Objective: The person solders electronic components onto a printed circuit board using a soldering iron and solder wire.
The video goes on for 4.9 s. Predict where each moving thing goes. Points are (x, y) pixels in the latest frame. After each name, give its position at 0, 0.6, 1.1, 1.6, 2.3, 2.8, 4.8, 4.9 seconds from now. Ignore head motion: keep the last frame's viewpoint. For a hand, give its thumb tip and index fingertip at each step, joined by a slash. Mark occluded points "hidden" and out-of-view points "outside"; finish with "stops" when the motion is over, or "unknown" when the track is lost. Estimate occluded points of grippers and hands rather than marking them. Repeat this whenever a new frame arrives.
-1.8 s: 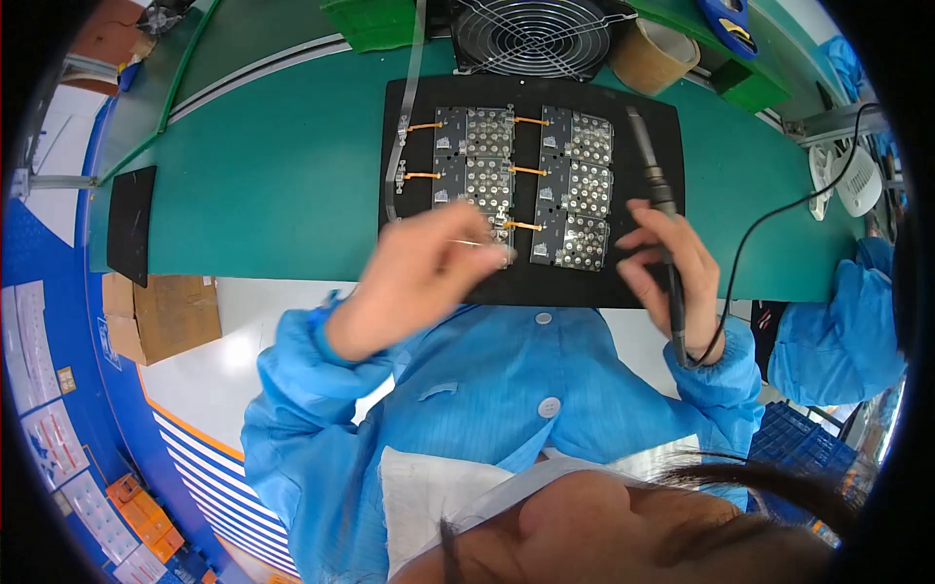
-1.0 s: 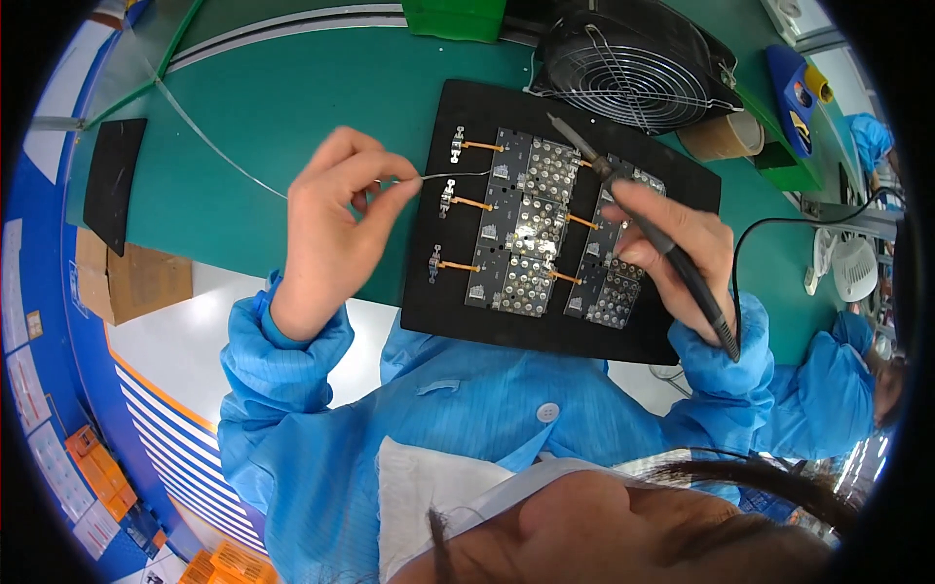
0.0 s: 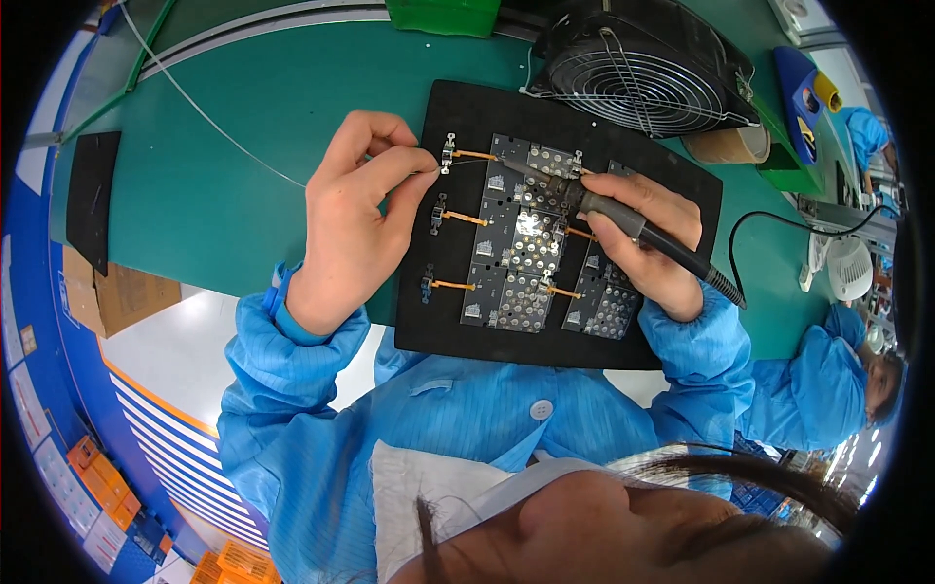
black and grey soldering iron: (619, 216) (619, 214) (619, 215) (618, 217) (621, 213) (622, 212) (598, 285) (598, 284)
thin silver solder wire: (257, 159) (270, 151) (284, 144) (312, 129) (315, 132) (318, 130) (281, 198) (285, 195)
left hand: (420, 174)/(426, 165) (432, 172)/(434, 162) (448, 158)/(447, 153) (471, 157)/(474, 143) (475, 158)/(474, 143) (475, 155)/(478, 141) (426, 221)/(431, 214) (432, 219)/(438, 213)
right hand: (593, 219)/(588, 177) (596, 219)/(592, 178) (596, 220)/(589, 177) (594, 221)/(589, 180) (593, 217)/(591, 177) (594, 218)/(592, 176) (572, 291)/(573, 246) (572, 291)/(574, 247)

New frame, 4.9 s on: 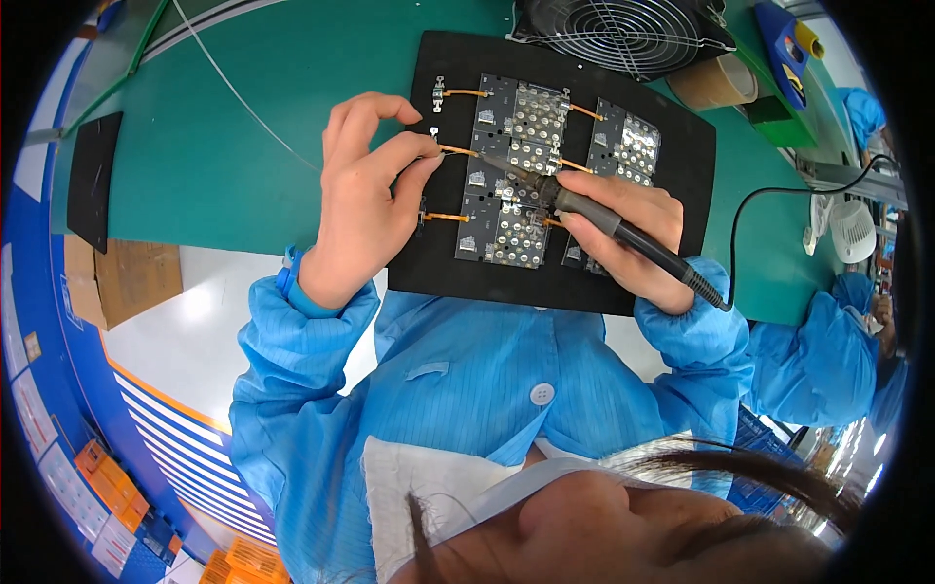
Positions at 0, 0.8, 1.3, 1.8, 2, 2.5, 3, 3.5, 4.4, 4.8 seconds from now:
black and grey soldering iron: (593, 215) (596, 213) (597, 211) (598, 210) (599, 210) (603, 211) (602, 212) (680, 228) (600, 275) (585, 270)
thin silver solder wire: (278, 140) (298, 117) (300, 115) (302, 114) (302, 114) (302, 113) (301, 115) (457, 125) (270, 158) (276, 157)
left hand: (422, 161)/(426, 152) (455, 154)/(453, 140) (458, 155)/(454, 142) (457, 154)/(455, 140) (457, 154)/(455, 140) (460, 153)/(457, 143) (459, 154)/(456, 144) (429, 137)/(429, 125) (399, 214)/(405, 213) (413, 220)/(414, 215)
right hand: (566, 225)/(564, 177) (569, 220)/(565, 174) (570, 221)/(567, 174) (572, 220)/(568, 172) (572, 221)/(568, 174) (572, 222)/(571, 174) (571, 222)/(568, 173) (656, 232)/(660, 191) (571, 286)/(572, 237) (553, 284)/(554, 236)

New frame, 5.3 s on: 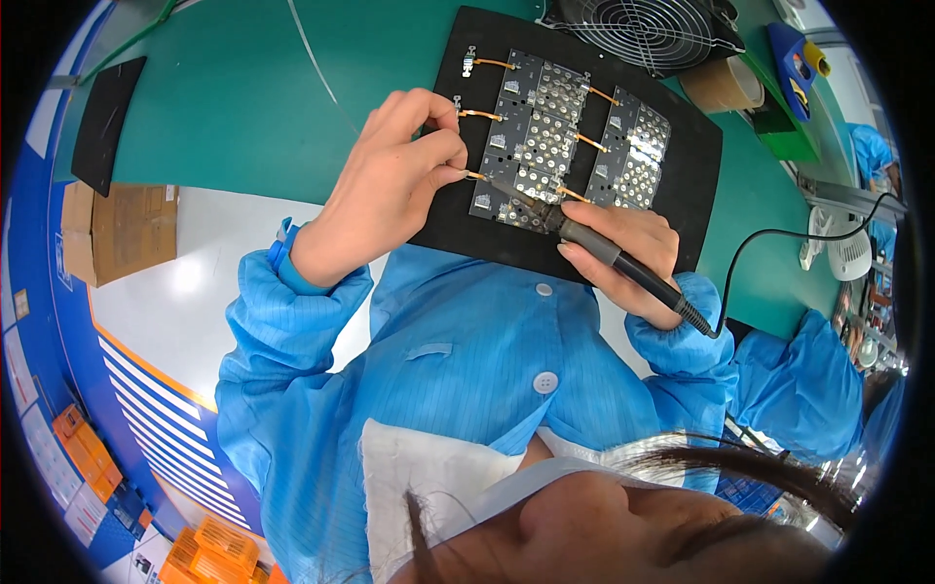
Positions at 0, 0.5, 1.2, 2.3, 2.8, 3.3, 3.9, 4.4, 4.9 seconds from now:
black and grey soldering iron: (593, 242) (593, 243) (591, 242) (595, 243) (594, 242) (614, 247) (766, 180) (694, 229) (698, 178)
thin silver solder wire: (329, 91) (300, 65) (325, 77) (326, 87) (327, 89) (329, 80) (390, 37) (507, 42) outside
left hand: (442, 171)/(449, 163) (456, 176)/(454, 160) (459, 176)/(458, 166) (460, 177)/(458, 167) (461, 179)/(458, 167) (462, 178)/(462, 164) (514, 151)/(516, 146) (622, 234)/(638, 217) (524, 89)/(536, 78)
right hand: (563, 251)/(567, 208) (561, 250)/(567, 205) (561, 251)/(566, 204) (561, 256)/(565, 207) (561, 256)/(567, 207) (579, 254)/(586, 205) (749, 153)/(763, 135) (659, 240)/(679, 187) (673, 198)/(682, 142)

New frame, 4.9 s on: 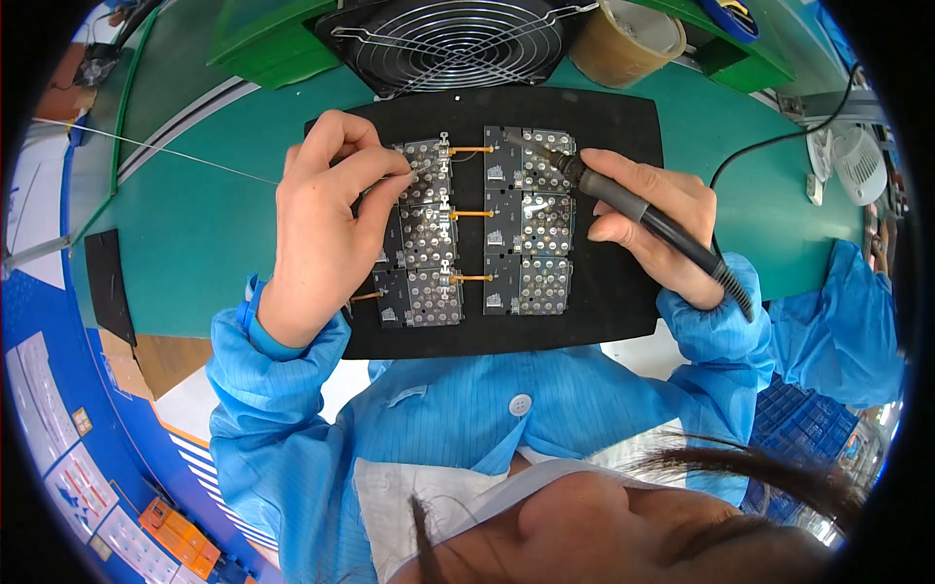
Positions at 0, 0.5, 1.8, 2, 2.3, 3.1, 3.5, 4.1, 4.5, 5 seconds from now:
black and grey soldering iron: (618, 197) (614, 203) (614, 202) (619, 199) (619, 203) (623, 202) (687, 192) (724, 187) (621, 261) (618, 268)
thin silver solder wire: (234, 171) (263, 150) (331, 129) (333, 127) (333, 131) (336, 129) (332, 132) (287, 173) (296, 187) (300, 188)
left hand: (394, 185)/(396, 171) (423, 172)/(424, 161) (476, 153)/(475, 140) (477, 152)/(477, 140) (477, 152)/(477, 141) (480, 153)/(479, 139) (477, 151)/(475, 136) (431, 212)/(434, 204) (436, 223)/(440, 214) (444, 225)/(448, 216)
right hand: (588, 237)/(588, 157) (590, 208)/(585, 165) (592, 211)/(586, 167) (595, 206)/(588, 162) (592, 210)/(587, 164) (598, 209)/(594, 166) (662, 195)/(669, 154) (687, 177)/(705, 140) (597, 269)/(599, 229) (593, 268)/(595, 232)

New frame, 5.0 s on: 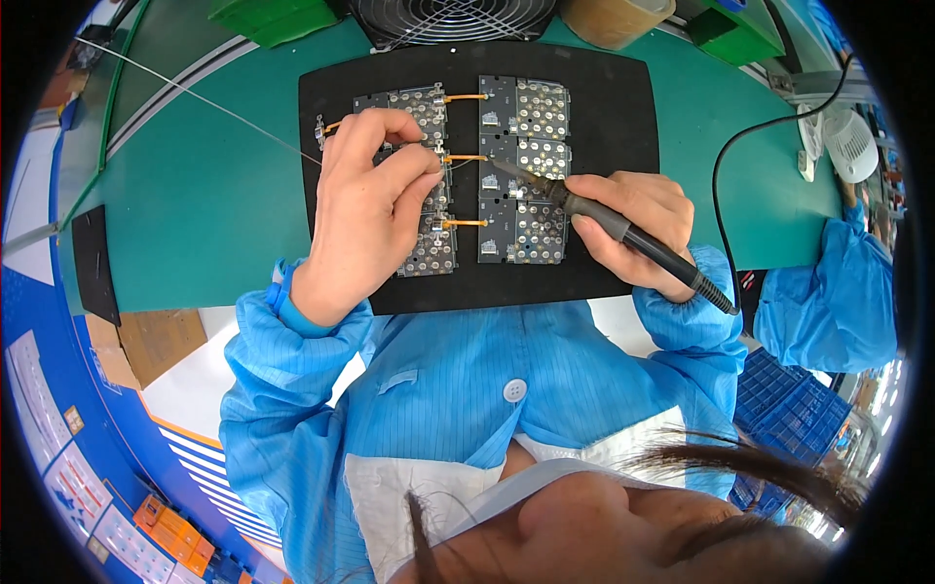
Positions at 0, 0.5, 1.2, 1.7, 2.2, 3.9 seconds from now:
thin silver solder wire: (278, 140) (308, 117) (322, 117) (322, 120) (322, 122) hidden
left hand: (421, 178)/(425, 167) (443, 171)/(447, 162) (461, 161)/(462, 148) stops

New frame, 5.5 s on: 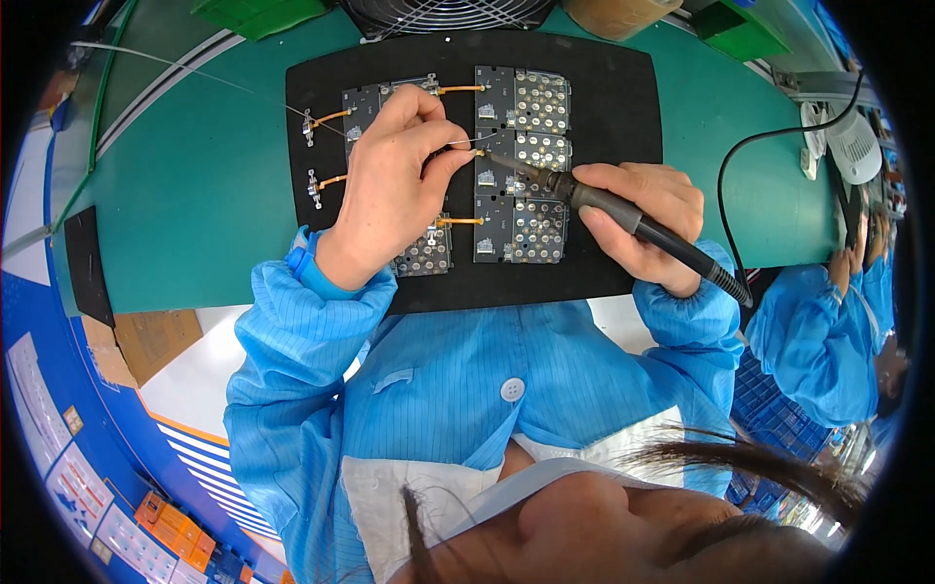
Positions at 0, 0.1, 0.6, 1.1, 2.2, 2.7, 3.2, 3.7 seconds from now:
black and grey soldering iron: (611, 207) (610, 207) (610, 212) (648, 204) (624, 270) stops
thin silver solder wire: (313, 118) (313, 118) (312, 117) (309, 112) (305, 191) (323, 179) (340, 165) (342, 154)
right hand: (582, 212)/(581, 175) (581, 208)/(581, 173) (579, 213)/(579, 178) (618, 208)/(621, 165) (594, 269)/(599, 236) stops

